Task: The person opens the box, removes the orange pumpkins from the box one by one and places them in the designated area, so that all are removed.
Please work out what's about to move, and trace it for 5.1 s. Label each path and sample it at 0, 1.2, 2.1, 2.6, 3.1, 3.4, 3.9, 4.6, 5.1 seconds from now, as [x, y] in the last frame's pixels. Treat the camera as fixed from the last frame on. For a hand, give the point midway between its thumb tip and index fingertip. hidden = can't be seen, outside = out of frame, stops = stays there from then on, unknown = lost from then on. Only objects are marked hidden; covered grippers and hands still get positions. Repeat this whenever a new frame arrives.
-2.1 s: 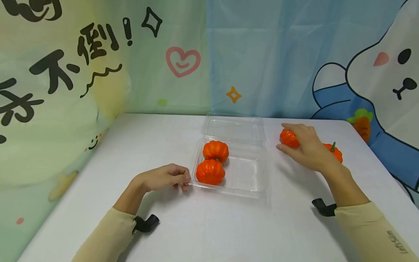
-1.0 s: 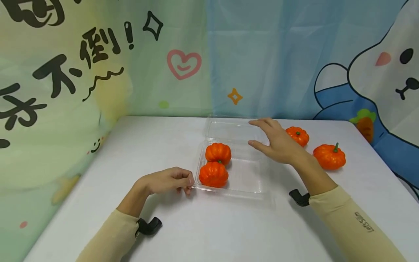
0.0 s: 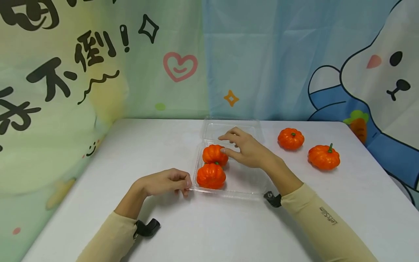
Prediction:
small orange pumpkin: [215, 155] [223, 155] [233, 151] [240, 145] [251, 141] [260, 141] [274, 139] [282, 151] [277, 157]
right hand: [225, 146] [225, 156] [237, 154] [244, 147] [257, 143] [267, 142] [280, 141] [289, 150] [283, 155]

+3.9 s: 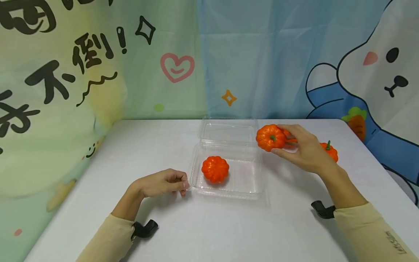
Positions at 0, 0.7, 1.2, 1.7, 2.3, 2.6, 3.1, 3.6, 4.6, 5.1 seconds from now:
small orange pumpkin: [270, 138] [279, 149] [275, 155] stops
right hand: [277, 139] [287, 149] [281, 153] [281, 155] [281, 150] [284, 144] [278, 142] [269, 140] [243, 144] [231, 148]

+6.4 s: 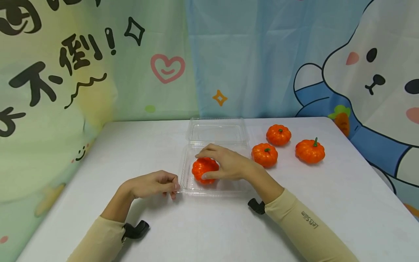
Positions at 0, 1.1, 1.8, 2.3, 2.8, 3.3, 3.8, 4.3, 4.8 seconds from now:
small orange pumpkin: [206, 170] [205, 173] [205, 173] [206, 172] [208, 168] [213, 164] [218, 160] [229, 155] [237, 154]
right hand: [205, 167] [203, 173] [204, 173] [206, 168] [210, 168] [216, 164] [222, 161] [232, 157] [241, 155]

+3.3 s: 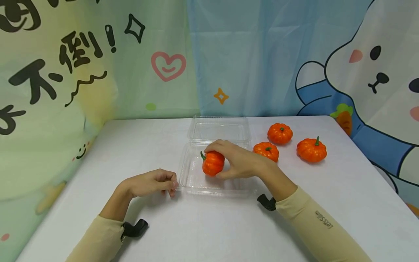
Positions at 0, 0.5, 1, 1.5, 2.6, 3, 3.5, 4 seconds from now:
small orange pumpkin: [213, 163] [219, 158] [230, 154] [238, 153] [275, 153] [287, 157] [296, 162] [299, 166]
right hand: [216, 163] [223, 160] [233, 156] [242, 154] [279, 154] [291, 158] [299, 163] [303, 166]

